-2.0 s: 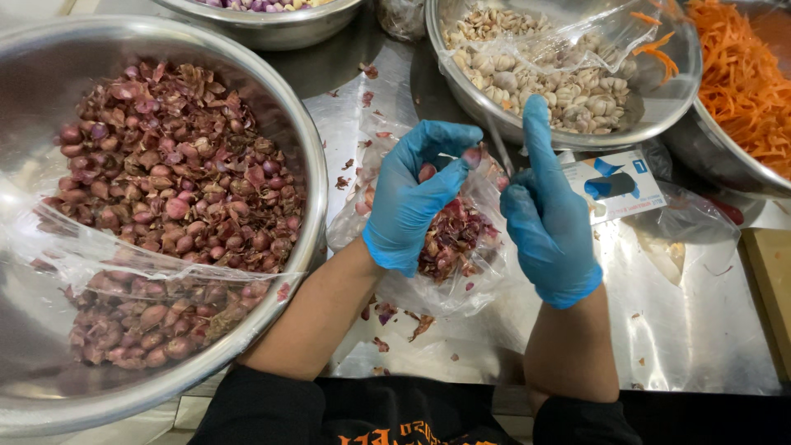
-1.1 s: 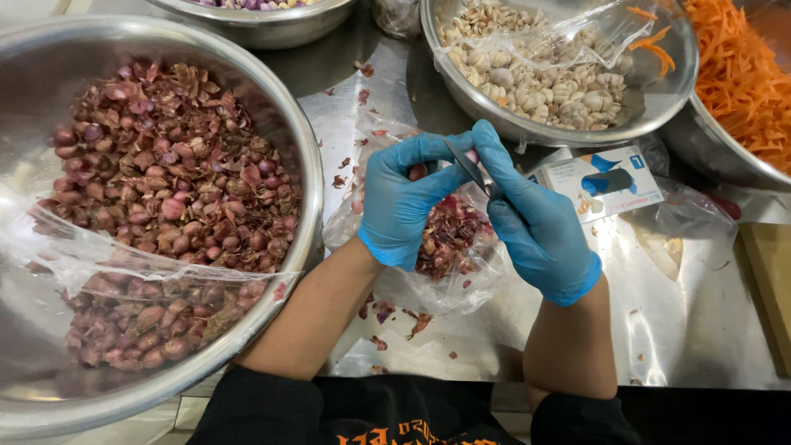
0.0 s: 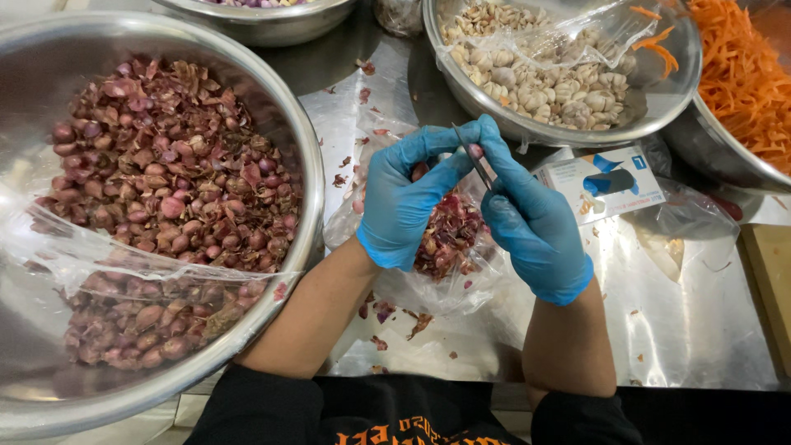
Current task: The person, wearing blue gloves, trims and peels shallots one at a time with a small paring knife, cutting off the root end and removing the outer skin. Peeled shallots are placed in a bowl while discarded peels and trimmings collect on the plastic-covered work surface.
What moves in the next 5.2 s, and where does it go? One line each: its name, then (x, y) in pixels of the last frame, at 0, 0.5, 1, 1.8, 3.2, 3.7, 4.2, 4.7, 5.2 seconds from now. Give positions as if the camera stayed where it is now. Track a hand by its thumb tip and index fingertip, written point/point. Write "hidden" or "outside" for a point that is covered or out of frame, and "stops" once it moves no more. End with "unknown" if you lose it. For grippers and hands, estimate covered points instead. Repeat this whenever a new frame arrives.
small paring knife: (480, 169) (479, 156) (482, 156) (474, 172) (492, 174) (539, 154) (571, 164) (594, 136) (521, 167)
purple shallot: (419, 171) (418, 170) (418, 172) (418, 177) hidden hidden hidden hidden (530, 156)
left hand: (473, 160)/(476, 133) (465, 155)/(472, 130) (462, 152)/(462, 121) (463, 162)/(467, 137) (464, 174)/(488, 133) (460, 156)/(480, 142) unknown
right hand: (495, 210)/(491, 141) (487, 195)/(485, 141) (495, 191)/(481, 141) (489, 203)/(483, 149) (513, 204)/(490, 162) (548, 182)/(540, 130) (569, 204)/(574, 139) (594, 187)/(604, 125) (542, 198)/(556, 126)

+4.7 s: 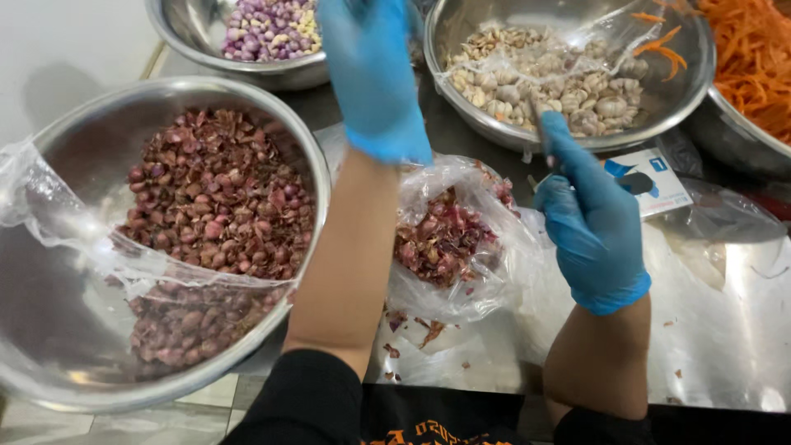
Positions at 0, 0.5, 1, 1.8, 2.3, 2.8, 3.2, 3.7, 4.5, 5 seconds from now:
small paring knife: (545, 142) (478, 174) (465, 160) (461, 175) (461, 182) (456, 181) (455, 182) (456, 183) (424, 163) (429, 165)
purple shallot: hidden (486, 164) (458, 181) (457, 164) (455, 159) (449, 158) (453, 163) (444, 157) (427, 152) (428, 150)
right hand: (550, 188)/(553, 131) (500, 200)/(505, 136) (481, 192)/(476, 144) (479, 201)/(477, 141) (480, 207)/(477, 145) (473, 206)/(469, 152) (473, 204)/(469, 144) (472, 208)/(468, 145) (444, 192)/(438, 138) (446, 194)/(441, 139)

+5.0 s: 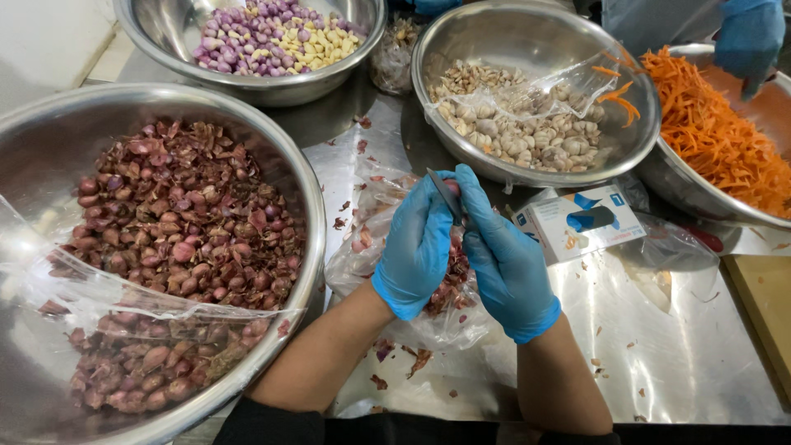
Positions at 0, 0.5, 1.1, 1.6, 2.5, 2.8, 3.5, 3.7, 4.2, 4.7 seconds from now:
small paring knife: (452, 204) (461, 195) (467, 203) (495, 193) (492, 187) (492, 188) (480, 216) (479, 217) (497, 196) (479, 212)
purple shallot: (450, 188) (449, 183) (453, 180) (467, 192) (465, 194) (462, 190) (475, 196) (475, 193) (476, 202) (472, 182)
left hand: (446, 199)/(462, 187) (446, 196)/(457, 171) (449, 191)/(456, 162) (460, 194)/(473, 169) (463, 199)/(467, 171) (457, 191)/(458, 173) (464, 214)/(457, 198) (468, 222)/(458, 212) (472, 212)/(467, 185) (464, 207)/(464, 184)
right hand: (467, 233)/(467, 179) (472, 231)/(468, 180) (480, 235)/(471, 188) (500, 227)/(500, 171) (500, 230)/(499, 180) (502, 230)/(504, 178) (494, 246)/(496, 179) (497, 246)/(492, 185) (504, 235)/(496, 182) (490, 247)/(498, 172)

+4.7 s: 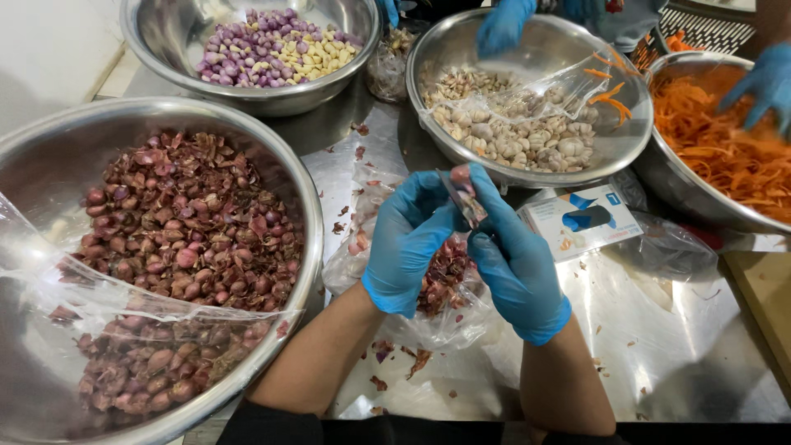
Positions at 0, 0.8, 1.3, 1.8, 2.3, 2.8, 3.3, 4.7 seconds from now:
small paring knife: (467, 210) (521, 207) (521, 206) (552, 220) (555, 224) (540, 231) (482, 250) (523, 200)
purple shallot: (460, 182) (482, 227) hidden hidden hidden hidden hidden hidden
handful of unpeeled shallots: hidden hidden hidden hidden hidden (185, 276) (245, 204) (438, 201)
left hand: (453, 206)/(452, 183) (488, 231)/(488, 233) (408, 6)/(391, 23) unknown
right hand: (479, 244)/(484, 171) (504, 223)/(506, 219) (509, 228)/(508, 224) (536, 243)/(542, 242) (524, 245)/(525, 240) (525, 247)/(528, 233) (490, 275)/(483, 238) (503, 229)/(512, 193)

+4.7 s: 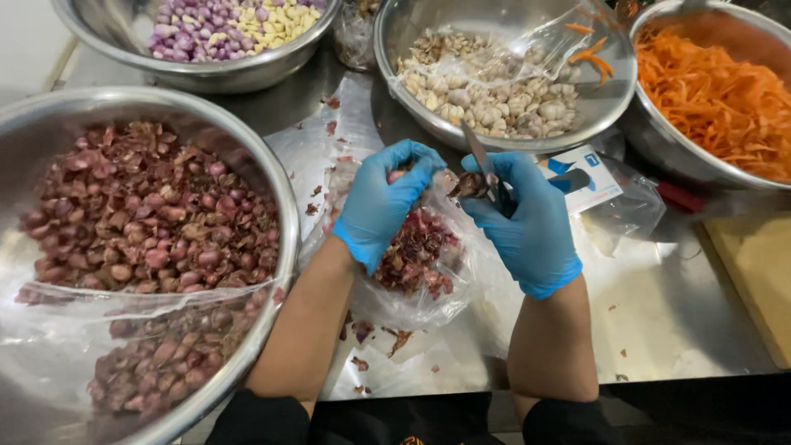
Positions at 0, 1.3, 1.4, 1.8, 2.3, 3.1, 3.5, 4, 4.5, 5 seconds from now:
small paring knife: (486, 171) (476, 196) (477, 194) (541, 173) (452, 195) (480, 184) (503, 173) (452, 183) (438, 204) (449, 181)
handful of unpeeled shallots: (398, 177) (417, 218) (421, 223) (416, 214) (410, 205) (404, 204) (406, 206) (393, 201) (394, 223) (391, 212)
small pale-tipped shallot: (442, 180) (445, 189) (449, 195) (442, 182) (445, 176) (441, 180) (447, 185) (430, 181) (436, 195) (438, 199)
left hand: (433, 161)/(440, 164) (446, 208)/(446, 176) (448, 210)/(454, 179) (435, 184)/(456, 179) (429, 181)/(449, 174) (440, 190)/(446, 178) (440, 196)/(447, 181) (431, 187)/(435, 175) (432, 203)/(439, 198) (434, 205)/(437, 194)
right hand: (467, 203)/(475, 164) (462, 197)/(460, 170) (469, 194)/(465, 175) (493, 184)/(486, 159) (469, 217)/(466, 156) (453, 192)/(453, 162) (467, 182)/(458, 172) (465, 206)/(468, 137) (447, 223)/(446, 174) (459, 213)/(451, 196)

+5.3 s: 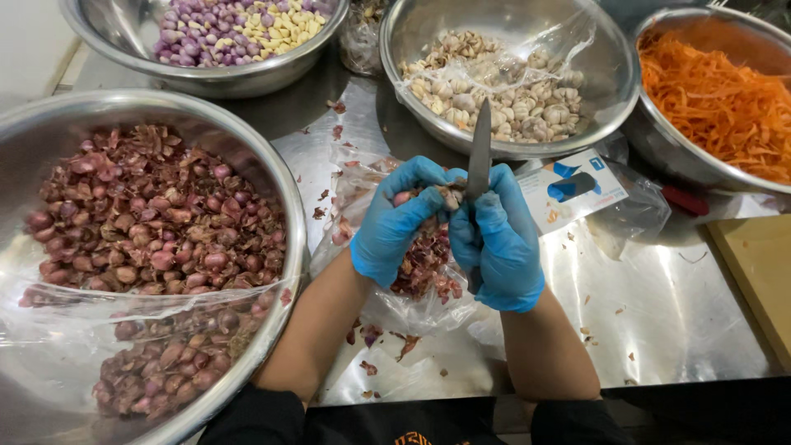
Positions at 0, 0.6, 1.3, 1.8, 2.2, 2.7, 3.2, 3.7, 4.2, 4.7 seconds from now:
small paring knife: (477, 179) (518, 162) (517, 170) (497, 190) (485, 181) (524, 184) (509, 190) (461, 189) (519, 183) (523, 186)
handful of unpeeled shallots: (404, 199) (419, 201) (416, 204) (417, 207) (427, 217) (425, 214) (417, 207) (399, 198) (425, 218) (426, 225)
small pale-tipped shallot: (452, 197) (454, 185) (459, 181) (460, 182) (461, 181) (466, 201) (460, 193) (432, 171) (465, 197) (470, 194)
left hand: (439, 191)/(445, 183) (457, 183)/(458, 188) (454, 184)/(462, 198) (452, 186)/(462, 188) (455, 195)/(453, 176) (465, 204)/(474, 206) (456, 190)/(465, 206) (428, 176)/(436, 185) (458, 202)/(462, 203) (461, 205)/(458, 197)
right hand: (485, 193)/(466, 186) (472, 188)/(472, 172) (487, 188)/(469, 173) (470, 193)/(466, 168) (468, 194)/(468, 189) (493, 207)/(486, 206) (489, 204)/(484, 165) (463, 209)/(454, 198) (468, 196)/(470, 182) (484, 199)/(479, 169)

